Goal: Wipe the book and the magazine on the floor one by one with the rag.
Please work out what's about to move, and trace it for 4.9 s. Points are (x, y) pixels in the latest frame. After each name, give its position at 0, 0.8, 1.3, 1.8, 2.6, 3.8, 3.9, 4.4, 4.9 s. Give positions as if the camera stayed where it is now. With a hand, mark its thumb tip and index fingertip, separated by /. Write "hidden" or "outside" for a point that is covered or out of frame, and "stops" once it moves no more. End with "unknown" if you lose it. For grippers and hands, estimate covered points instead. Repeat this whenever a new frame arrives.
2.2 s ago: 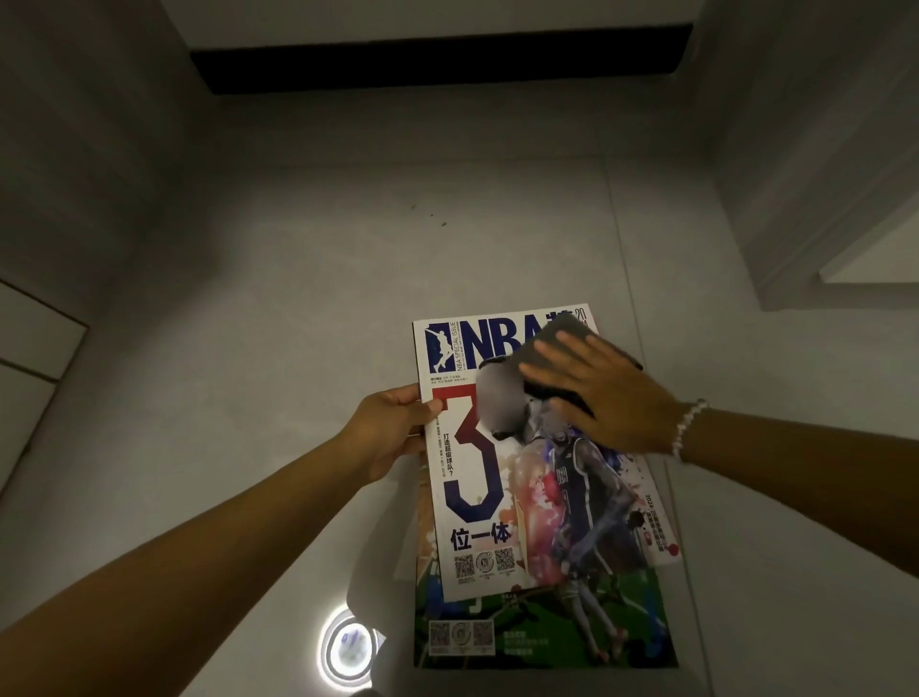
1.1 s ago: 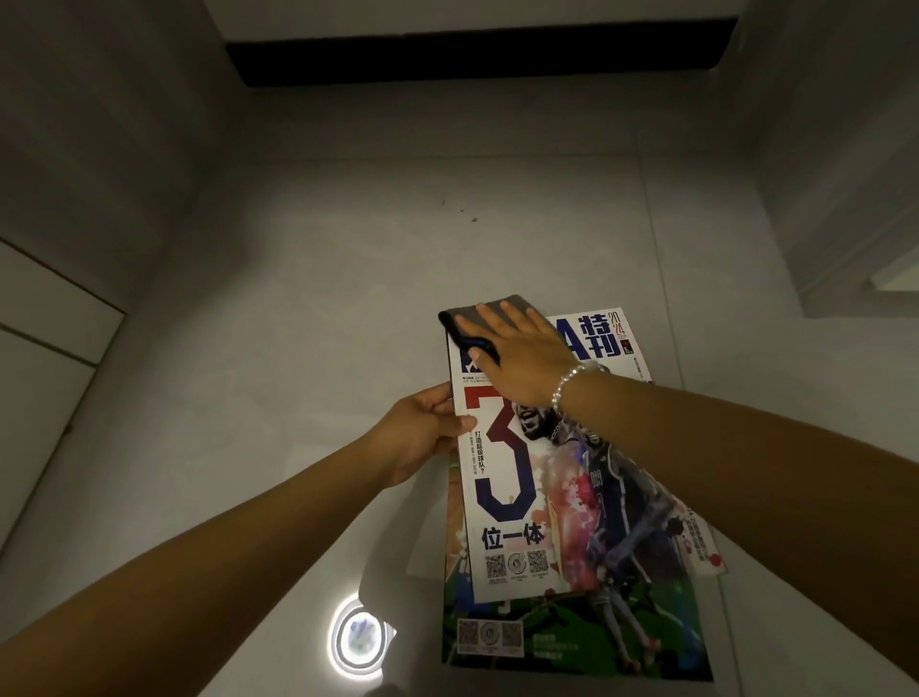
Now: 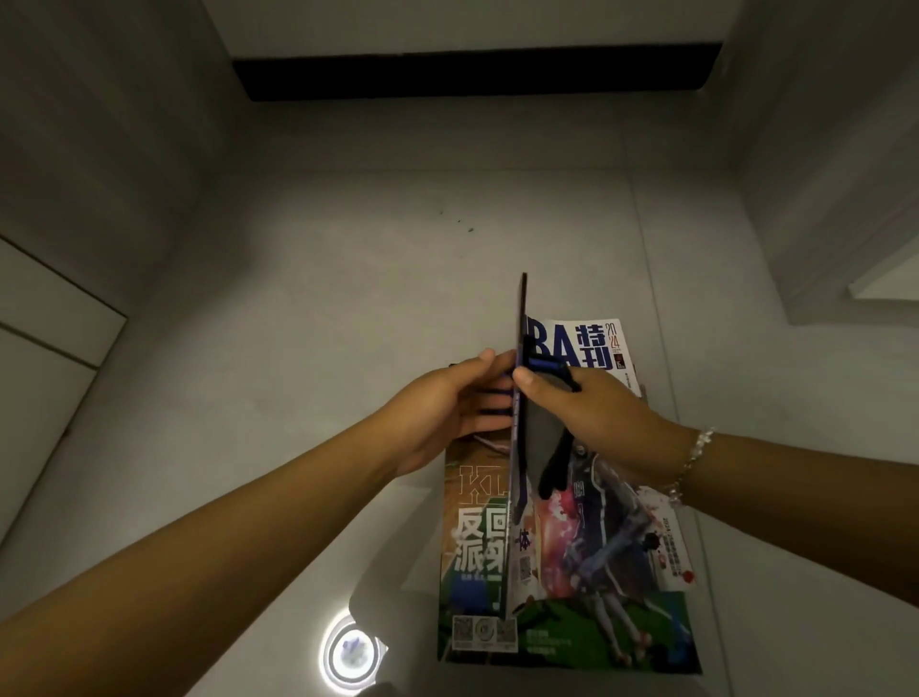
gray and blue rag: (549, 424) (665, 322) (655, 357) (561, 354) (512, 367) (522, 412) (528, 392) (507, 464) (522, 484)
NBA magazine with white and purple covers: (553, 453) (567, 406) (553, 454) stops
left hand: (492, 353)/(523, 357) (460, 350)/(484, 361) (471, 408)/(456, 388) (462, 399)/(460, 389) (462, 401)/(459, 390) (443, 384)/(467, 393) (445, 384)/(467, 394) (451, 395)/(471, 394) (450, 396)/(467, 398)
right hand: (511, 368)/(504, 391) (616, 298)/(589, 302) (647, 317)/(639, 325) (562, 345)/(555, 342) (504, 407)/(480, 364) (516, 460)/(484, 424) (522, 441)/(494, 406) (507, 519)/(469, 485) (516, 539)/(482, 497)

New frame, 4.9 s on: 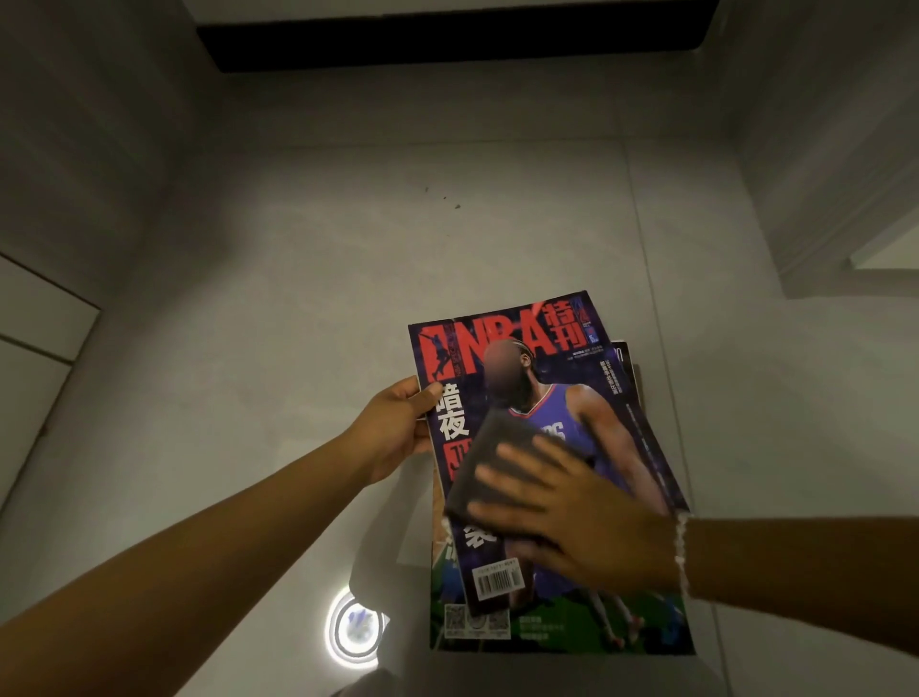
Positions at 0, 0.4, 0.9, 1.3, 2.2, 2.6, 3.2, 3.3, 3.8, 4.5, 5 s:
gray and blue rag: (514, 471) (578, 376) (607, 440) (589, 337) (600, 300) (631, 380) (698, 488) (699, 473) (599, 414) (581, 323) outside
NBA magazine with white and purple covers: (544, 446) (544, 446) (542, 445) (542, 444) (502, 394) (507, 407) (482, 433) (478, 432) (509, 429) (570, 415) (607, 241)
left hand: (439, 383)/(456, 384) (439, 382)/(455, 386) (438, 379)/(451, 383) (442, 378)/(451, 379) (414, 351)/(416, 331) (413, 363)/(414, 345) (400, 370)/(400, 353) (398, 367)/(397, 351) (438, 340)/(446, 334) (497, 255)/(536, 279) (498, 195)/(462, 150)
right hand: (509, 527)/(474, 486) (562, 427)/(535, 388) (607, 496)/(567, 456) (569, 379)/(557, 328) (587, 276)/(579, 312) (607, 374)/(607, 390) (665, 448)/(665, 454) (670, 430)/(669, 439) (584, 379)/(572, 383) (509, 375)/(535, 328) (666, 87)/outside

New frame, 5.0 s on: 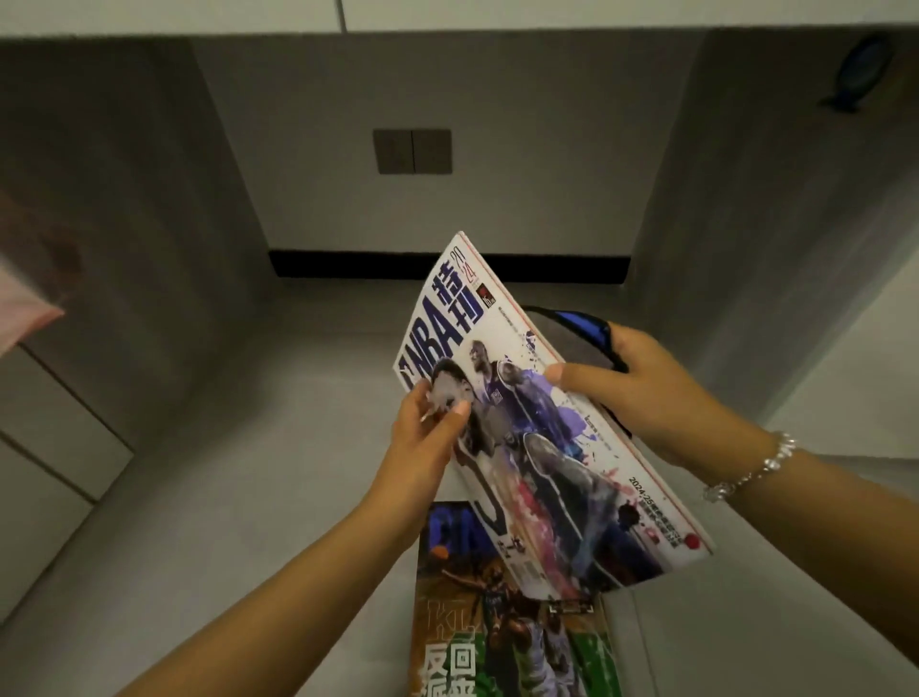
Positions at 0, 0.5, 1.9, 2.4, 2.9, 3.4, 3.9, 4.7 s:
gray and blue rag: (577, 345) (685, 67) outside outside hidden outside (656, 74) (502, 469)
NBA magazine with white and purple covers: (524, 431) (496, 224) outside outside outside outside outside hidden
left hand: (469, 400)/(451, 371) (386, 330)/(379, 287) outside outside outside outside (535, 92)/(553, 57) (429, 495)/(432, 492)
right hand: (541, 367)/(537, 334) (609, 130)/(609, 71) outside outside unknown

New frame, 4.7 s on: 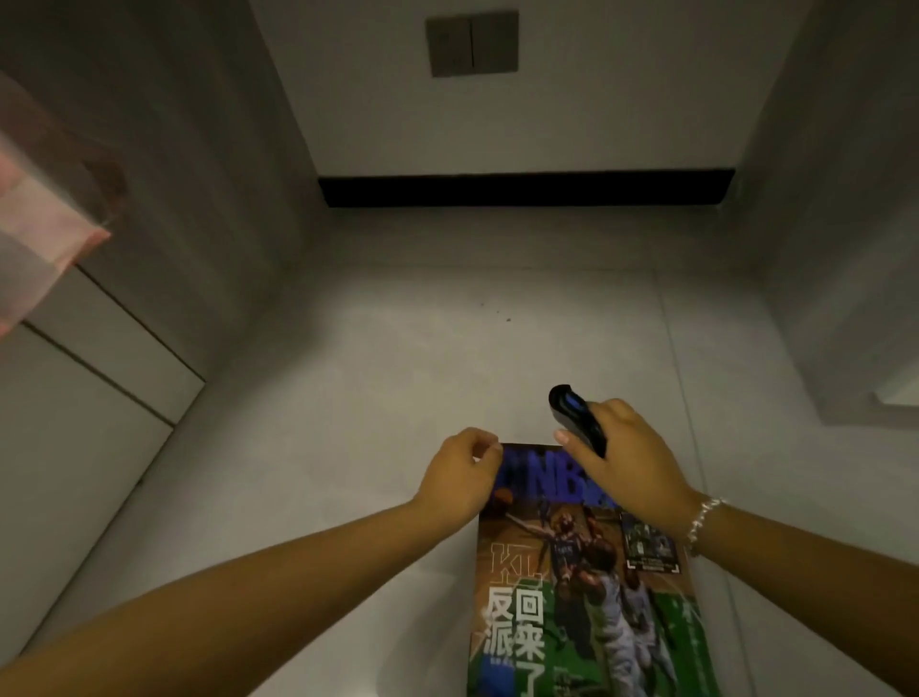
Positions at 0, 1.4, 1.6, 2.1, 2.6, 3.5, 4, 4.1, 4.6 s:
gray and blue rag: (577, 418) (575, 436) (568, 452) (516, 430) (555, 426) (585, 481) (577, 469) (571, 487) (552, 513)
NBA magazine with green-orange and Celtics covers: (586, 582) (602, 533) (592, 518) stops
left hand: (494, 442)/(496, 439) (507, 475)/(515, 461) (506, 476)/(519, 462) (509, 485)/(518, 463) (506, 485)/(517, 462) (505, 483)/(519, 461) (507, 479)/(522, 461) (506, 469)/(523, 461) (502, 459)/(522, 462)
right hand: (557, 430)/(568, 410) (553, 452)/(551, 414) (550, 483)/(539, 439) (506, 443)/(493, 412) (541, 443)/(527, 410) (573, 518)/(551, 477) (562, 511)/(540, 463) (566, 528)/(540, 485) (538, 559)/(513, 513)

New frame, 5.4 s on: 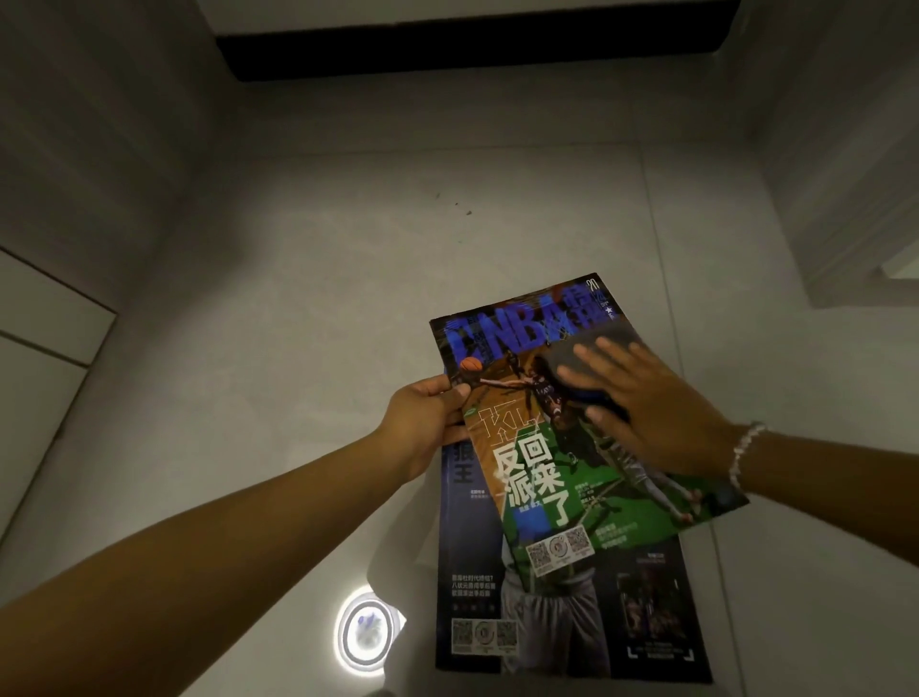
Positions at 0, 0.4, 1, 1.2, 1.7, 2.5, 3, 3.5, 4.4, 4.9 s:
gray and blue rag: (592, 364) (537, 459) (573, 417) (615, 350) (581, 373) (546, 367) (660, 280) (676, 373) (557, 356) (545, 338)
NBA magazine with green-orange and Celtics covers: (572, 420) (541, 420) (534, 374) (533, 374) (534, 374) (543, 370) (538, 348) (543, 433) (547, 446) (548, 446)
left hand: (465, 387)/(478, 383) (430, 385)/(437, 388) (464, 393)/(445, 359) (463, 394)/(449, 354) (465, 394)/(449, 354) (477, 319)/(497, 302) (429, 323)/(458, 333) (455, 409)/(435, 394) (447, 397)/(440, 395) (447, 400)/(440, 395)
right hand: (584, 401)/(563, 360) (538, 506)/(504, 465) (574, 465)/(541, 425) (603, 378)/(591, 331) (570, 411)/(548, 369) (505, 355)/(500, 347) (607, 271)/(576, 272) (647, 312)/(650, 348) (539, 386)/(520, 343) (519, 368)/(503, 328)

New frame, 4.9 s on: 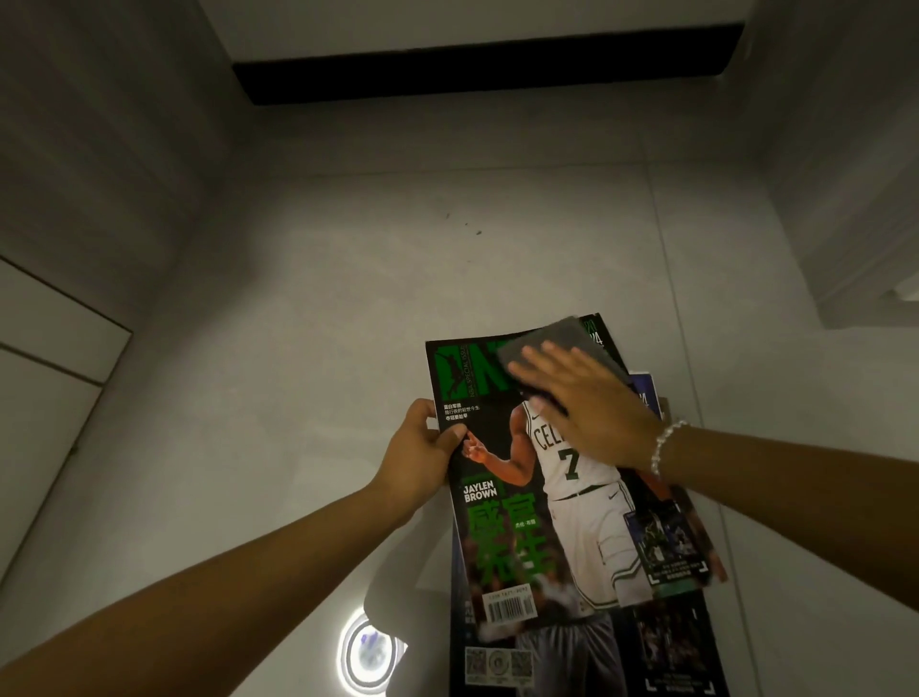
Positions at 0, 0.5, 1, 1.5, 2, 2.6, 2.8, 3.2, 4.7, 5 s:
gray and blue rag: (557, 359) (500, 372) (507, 460) (527, 484) (584, 450) (555, 478) (561, 486) (600, 456) (676, 364) (691, 328)
NBA magazine with green-orange and Celtics covers: (561, 469) (562, 468) (559, 471) (560, 466) (561, 468) (548, 424) (547, 423) (547, 418) (549, 450) (558, 433)
left hand: (459, 421)/(452, 417) (458, 424)/(452, 419) (437, 401)/(469, 408) (450, 422)/(459, 414) (450, 423)/(453, 415) (443, 402)/(441, 391) (442, 402)/(441, 392) (442, 402)/(440, 392) (475, 429)/(488, 414) (484, 398)/(498, 382)
right hand: (531, 389)/(515, 349) (473, 396)/(453, 366) (493, 519)/(458, 476) (521, 545)/(484, 504) (565, 514)/(533, 468) (541, 544)/(511, 495) (560, 536)/(526, 490) (559, 508)/(543, 460) (679, 296)/(644, 325) (672, 261)/(638, 293)

